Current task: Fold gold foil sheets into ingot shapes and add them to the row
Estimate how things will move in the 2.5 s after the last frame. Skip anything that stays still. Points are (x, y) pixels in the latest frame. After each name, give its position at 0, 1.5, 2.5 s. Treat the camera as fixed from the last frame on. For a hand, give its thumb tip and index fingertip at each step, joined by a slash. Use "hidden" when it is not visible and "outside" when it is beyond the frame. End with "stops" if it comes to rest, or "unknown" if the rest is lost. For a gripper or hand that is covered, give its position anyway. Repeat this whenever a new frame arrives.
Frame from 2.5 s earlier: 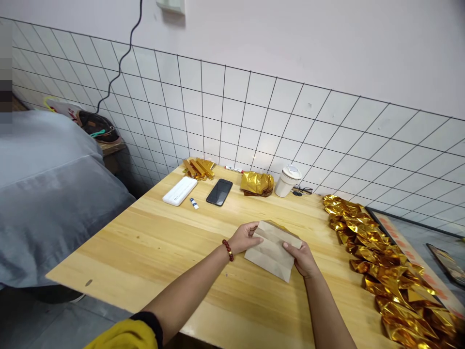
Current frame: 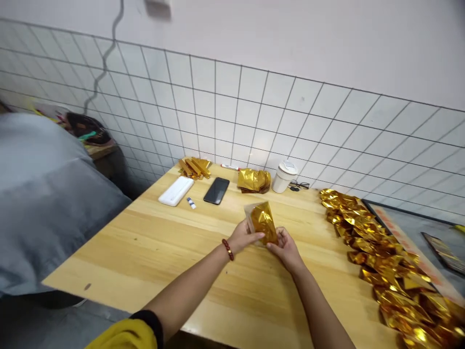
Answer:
left hand: (264, 234)/(263, 220) (259, 232)/(256, 215) (253, 243)/(262, 240)
right hand: (267, 242)/(273, 234) (276, 234)/(284, 217) (277, 245)/(274, 237)

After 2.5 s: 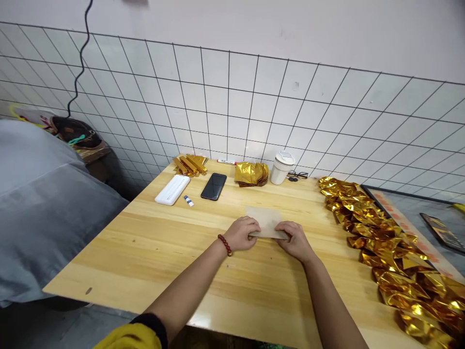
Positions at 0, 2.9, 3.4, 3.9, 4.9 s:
right hand: (278, 238)/(275, 230) (276, 228)/(274, 219) (277, 229)/(275, 220) (277, 228)/(278, 215) (280, 240)/(278, 224)

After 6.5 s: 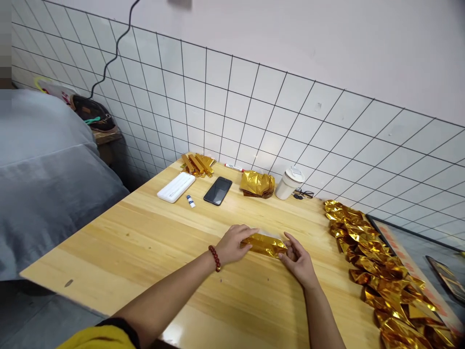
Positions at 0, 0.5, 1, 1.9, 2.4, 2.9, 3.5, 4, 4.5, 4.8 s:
left hand: (250, 244)/(259, 230) (252, 247)/(257, 226) (256, 259)/(263, 241) (255, 255)/(253, 255) (251, 245)/(247, 231) (250, 233)/(248, 228) (257, 254)/(252, 213) (254, 233)/(255, 229) (258, 243)/(255, 237) (254, 231)/(255, 238)
right hand: (279, 252)/(284, 233) (281, 254)/(282, 239) (279, 259)/(279, 257) (276, 260)/(275, 254) (274, 254)/(281, 232) (284, 254)/(291, 229) (281, 243)/(289, 226) (279, 260)/(288, 226) (291, 245)/(281, 237) (282, 262)/(281, 231)

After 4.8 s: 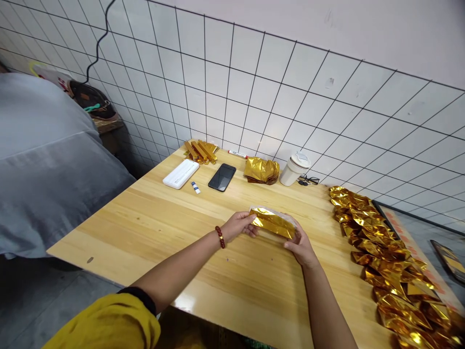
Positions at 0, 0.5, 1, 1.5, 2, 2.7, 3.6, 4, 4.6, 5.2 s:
gold foil sheet with brown paper backing: (272, 223) (272, 224) (271, 226) (271, 224) (270, 224) (271, 220) (271, 218) (266, 221) (265, 217) (266, 213)
left hand: (258, 215)/(259, 222) (261, 220)/(260, 223) (261, 223)/(262, 223) (259, 222)/(259, 223) (259, 221)/(261, 220) (259, 226)/(262, 225) (259, 220)/(259, 207) (259, 218)/(256, 205) (250, 207)/(256, 209) (268, 243)/(273, 218)
right hand: (285, 243)/(285, 216) (284, 230)/(280, 223) (284, 234)/(280, 225) (285, 232)/(283, 225) (286, 232)/(284, 227) (294, 230)/(288, 224) (279, 231)/(292, 211) (272, 234)/(272, 224) (270, 235)/(271, 233) (277, 228)/(281, 213)

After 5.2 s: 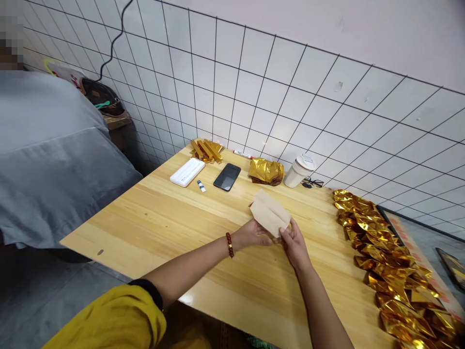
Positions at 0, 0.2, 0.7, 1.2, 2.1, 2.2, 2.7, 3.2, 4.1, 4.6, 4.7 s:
gold foil sheet with brown paper backing: (270, 213) (268, 215) (269, 221) (267, 222) (274, 222) (273, 219) (273, 227) (269, 231) (272, 223) (265, 210) (264, 206)
left hand: (273, 243)/(277, 219) (264, 216)/(268, 212) (263, 216)/(269, 216) (254, 207)/(260, 208) (263, 225)/(265, 219) (261, 217)/(261, 217) (265, 223)/(264, 222) (267, 228)/(266, 224) (246, 199)/(266, 219) (254, 211)/(258, 207) (253, 209)/(257, 205)
right hand: (281, 229)/(284, 214) (280, 231)/(290, 213) (273, 236)/(279, 219) (271, 237)/(270, 228) (290, 229)/(290, 217) (298, 224)/(294, 216) (285, 231)/(282, 226) (285, 230)/(281, 230) (287, 237)/(284, 230) (273, 239)/(291, 216) (273, 239)/(298, 212)

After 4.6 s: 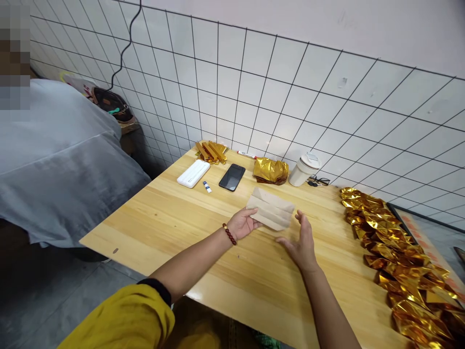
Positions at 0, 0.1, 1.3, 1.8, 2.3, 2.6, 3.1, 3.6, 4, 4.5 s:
gold foil sheet with brown paper backing: (270, 208) (269, 205) (287, 214) (287, 214) (289, 215) (287, 219) (283, 206) (281, 206) (277, 206) (275, 205)
right hand: (279, 238)/(296, 215) (278, 237)/(303, 210) (293, 222)/(292, 217) (294, 223)/(293, 216) (296, 223)/(295, 217) (294, 221)/(293, 216) (295, 206)/(293, 202) (291, 209)/(289, 208) (287, 209)/(284, 212) (285, 214)/(295, 198)

